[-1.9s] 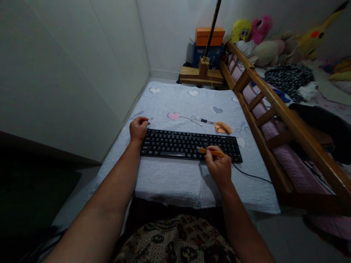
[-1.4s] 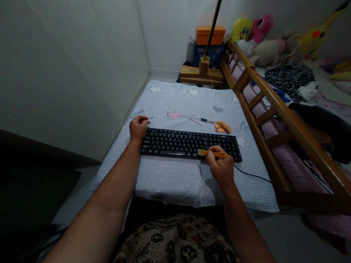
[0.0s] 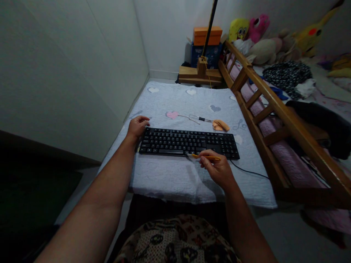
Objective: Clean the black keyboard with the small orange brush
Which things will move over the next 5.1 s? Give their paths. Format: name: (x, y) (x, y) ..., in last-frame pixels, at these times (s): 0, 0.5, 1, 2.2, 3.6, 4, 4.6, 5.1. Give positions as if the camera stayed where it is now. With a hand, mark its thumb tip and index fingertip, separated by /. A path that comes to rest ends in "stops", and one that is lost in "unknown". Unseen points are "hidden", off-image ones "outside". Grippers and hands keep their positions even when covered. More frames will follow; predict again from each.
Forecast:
small orange brush: (204, 157) (198, 163) (212, 163) (191, 145) (185, 138) (192, 139) (207, 137) (191, 136)
right hand: (201, 157)/(198, 159) (194, 164)/(190, 164) (209, 163)/(205, 164) (187, 146)/(186, 147) (181, 139)/(181, 140) (190, 140)/(189, 142) (204, 138)/(205, 140) (188, 137)/(187, 138)

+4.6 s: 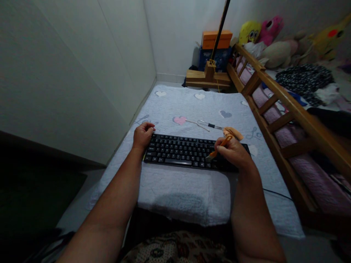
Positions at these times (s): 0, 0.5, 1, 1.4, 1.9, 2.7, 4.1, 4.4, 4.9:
small orange brush: (219, 148) (201, 146) (211, 145) (220, 141) (211, 144) (216, 138) (211, 137) (213, 137) (202, 141)
right hand: (216, 148)/(217, 151) (198, 147)/(196, 148) (208, 147)/(207, 148) (216, 141)/(214, 141) (204, 144)/(207, 146) (209, 137)/(211, 140) (207, 135)/(206, 137) (209, 134)/(208, 138) (200, 142)/(197, 142)

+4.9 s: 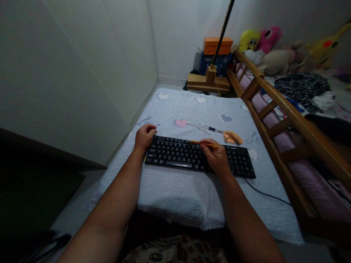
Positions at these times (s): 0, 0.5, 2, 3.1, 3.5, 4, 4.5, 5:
small orange brush: (203, 144) (194, 148) (200, 132) (201, 132) (209, 132) (210, 131) (210, 132) (195, 134)
right hand: (201, 145)/(198, 145) (193, 149)/(189, 149) (197, 129)/(196, 131) (199, 130)/(197, 133) (207, 130)/(206, 133) (209, 128)/(210, 129) (210, 130)/(209, 130) (194, 133)/(194, 133)

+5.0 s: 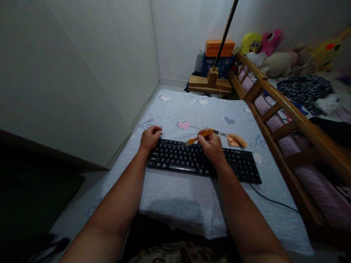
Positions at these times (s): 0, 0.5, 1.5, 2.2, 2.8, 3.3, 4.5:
small orange brush: (199, 137) (198, 136) (201, 137) (206, 136) (208, 137) (208, 137) (194, 139)
right hand: (198, 136)/(198, 136) (195, 136)/(196, 138) (199, 135)/(200, 138) (203, 134)/(202, 134) (205, 132)/(205, 137) (206, 131)/(206, 136) (192, 137)/(191, 140)

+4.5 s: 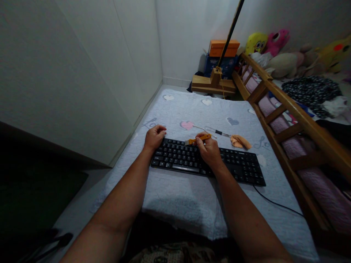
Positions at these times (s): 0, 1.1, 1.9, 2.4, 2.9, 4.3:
small orange brush: (198, 140) (186, 131) (183, 130) (186, 133) (193, 133) (186, 132)
left hand: (165, 132)/(166, 131) (159, 121)/(160, 127) (159, 122)/(163, 127) (159, 122)/(163, 128) (160, 123)/(163, 128) (161, 125)/(164, 128)
right hand: (195, 137)/(195, 140) (183, 129)/(184, 134) (180, 128)/(180, 131) (184, 131)/(185, 136) (190, 132)/(191, 136) (184, 130)/(185, 132)

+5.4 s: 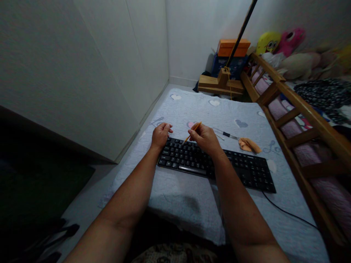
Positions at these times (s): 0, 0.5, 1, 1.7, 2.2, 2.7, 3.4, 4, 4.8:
small orange brush: (191, 134) (187, 134) (188, 133) (185, 139) (185, 139) (195, 137) (191, 139) (201, 137) (203, 133)
right hand: (188, 131)/(190, 133) (184, 132)/(186, 134) (184, 131)/(186, 133) (184, 139)/(180, 143) (185, 139)/(180, 142) (194, 137)/(191, 141) (189, 140)/(186, 144) (199, 137)/(197, 141) (198, 132)/(200, 135)

